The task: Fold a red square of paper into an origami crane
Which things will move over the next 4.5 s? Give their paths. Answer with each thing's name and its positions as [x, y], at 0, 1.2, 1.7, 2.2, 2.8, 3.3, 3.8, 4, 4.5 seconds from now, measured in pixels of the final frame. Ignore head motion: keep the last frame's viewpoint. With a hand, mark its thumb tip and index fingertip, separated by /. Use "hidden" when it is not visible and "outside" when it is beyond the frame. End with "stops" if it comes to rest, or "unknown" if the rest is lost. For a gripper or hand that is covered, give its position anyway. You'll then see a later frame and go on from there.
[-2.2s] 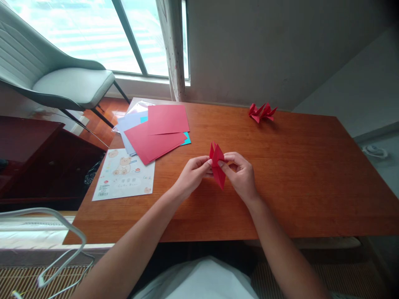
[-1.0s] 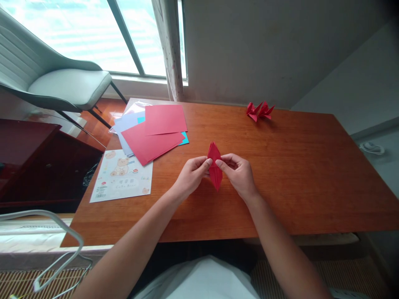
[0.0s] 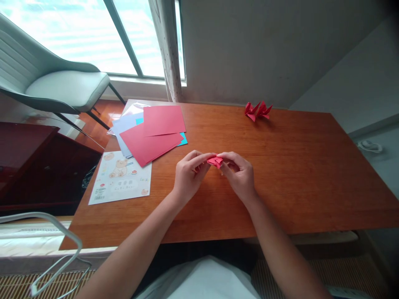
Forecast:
red origami paper crane: [215, 161] [217, 157] [218, 156] [218, 154] [218, 152] [218, 162] [220, 162] [220, 162] [216, 155]
left hand: [211, 162]/[216, 156] [212, 165]/[216, 162] [212, 165]/[213, 164] [215, 165]/[209, 161] [215, 161]/[213, 160] [217, 169]/[217, 172] [221, 165]/[219, 167] [221, 167]/[218, 169] [218, 162]/[213, 167]
right hand: [218, 163]/[217, 158] [220, 164]/[220, 162] [220, 166]/[222, 166] [219, 165]/[225, 163] [216, 164]/[217, 162] [218, 165]/[216, 159] [220, 158]/[218, 160] [219, 159]/[217, 161] [213, 165]/[217, 168]

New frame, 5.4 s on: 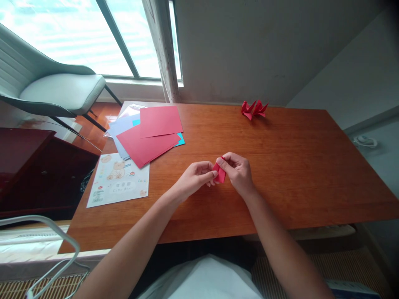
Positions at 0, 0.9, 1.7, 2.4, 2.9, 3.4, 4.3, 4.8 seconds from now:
red origami paper crane: [220, 172] [208, 155] [209, 164] [214, 160] [212, 157] [211, 155] [220, 175] [207, 155]
left hand: [224, 173]/[220, 179] [216, 161]/[214, 166] [213, 159]/[209, 166] [218, 164]/[212, 170] [211, 156]/[215, 163] [212, 158]/[213, 160] [224, 180]/[220, 182] [214, 161]/[212, 163]
right hand: [218, 159]/[221, 168] [213, 160]/[213, 164] [213, 161]/[214, 168] [216, 159]/[216, 164] [217, 156]/[213, 156] [219, 156]/[212, 151] [217, 160]/[223, 172] [220, 156]/[219, 155]

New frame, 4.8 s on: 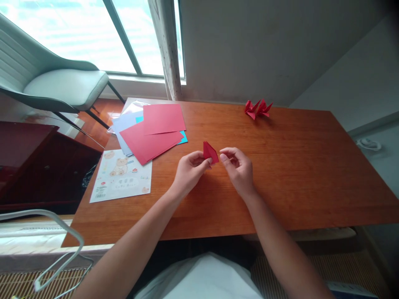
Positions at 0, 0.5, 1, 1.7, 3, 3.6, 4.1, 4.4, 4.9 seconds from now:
red origami paper crane: [210, 154] [213, 153] [215, 152] [214, 153] [219, 160] [216, 158] [218, 162] [219, 164] [220, 167]
left hand: [217, 160]/[215, 161] [216, 162]/[217, 160] [218, 162]/[219, 160] [218, 161]/[218, 160] [213, 164]/[217, 162] [211, 162]/[215, 160] [218, 166]/[217, 165] [219, 167]/[219, 166] [223, 171]/[221, 172]
right hand: [223, 155]/[221, 154] [218, 160]/[216, 160] [219, 158]/[218, 158] [219, 157]/[217, 157] [216, 162]/[215, 159] [215, 163]/[213, 161] [220, 159]/[220, 159] [222, 158]/[220, 160] [223, 157]/[220, 160]

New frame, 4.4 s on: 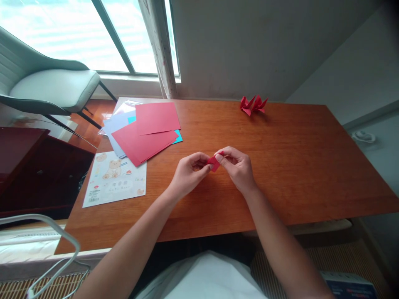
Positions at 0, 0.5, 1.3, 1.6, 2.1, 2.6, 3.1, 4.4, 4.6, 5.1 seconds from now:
red origami paper crane: [214, 163] [215, 166] [213, 159] [213, 157] [212, 157] [212, 157] [210, 156] [215, 165] stops
left hand: [215, 166]/[214, 165] [219, 170]/[217, 171] [221, 169]/[215, 171] [218, 164]/[216, 165] [213, 159]/[210, 159] [212, 159]/[209, 163] [213, 161]/[207, 166] [213, 164]/[205, 179] stops
right hand: [217, 156]/[216, 159] [218, 155]/[216, 159] [213, 157]/[213, 160] [213, 156]/[212, 159] [212, 155]/[209, 159] [212, 157]/[209, 156] [211, 157]/[213, 163] [213, 155]/[219, 168] stops

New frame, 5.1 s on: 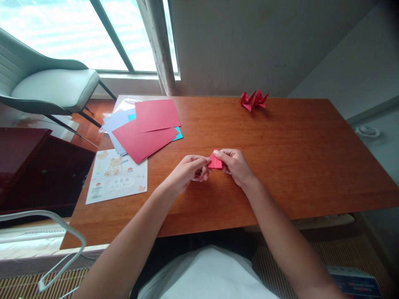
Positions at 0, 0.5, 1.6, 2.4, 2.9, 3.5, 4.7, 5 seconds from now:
red origami paper crane: [215, 161] [212, 154] [209, 153] [210, 146] [212, 149] [209, 149] [208, 153] [207, 151]
left hand: [213, 160]/[206, 176] [219, 162]/[214, 167] [216, 160]/[214, 165] [207, 156]/[212, 152] [206, 158]/[209, 148] [208, 155]/[211, 148] [205, 152]/[205, 144] [208, 157]/[207, 144]
right hand: [214, 151]/[219, 164] [211, 153]/[211, 159] [213, 151]/[212, 157] [211, 153]/[209, 148] [209, 155]/[208, 143] [210, 155]/[207, 143] [216, 156]/[210, 156] [212, 157]/[207, 150]

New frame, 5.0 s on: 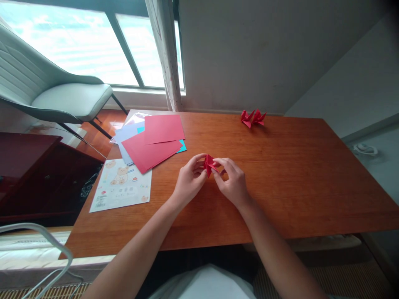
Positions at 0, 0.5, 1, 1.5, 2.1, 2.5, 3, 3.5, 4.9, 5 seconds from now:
left hand: [211, 170]/[210, 158] [210, 167]/[212, 170] [212, 167]/[210, 172] [208, 164]/[204, 174] [212, 166]/[208, 172] [212, 169]/[209, 172] [209, 166]/[206, 174] [208, 165]/[205, 172] [202, 160]/[199, 161] [203, 160]/[200, 161]
right hand: [214, 170]/[210, 163] [221, 161]/[217, 166] [217, 164]/[216, 169] [227, 160]/[227, 170] [215, 165]/[214, 164] [214, 164]/[212, 165] [223, 162]/[222, 166] [227, 159]/[226, 166] [228, 155]/[225, 159] [227, 155]/[226, 159]

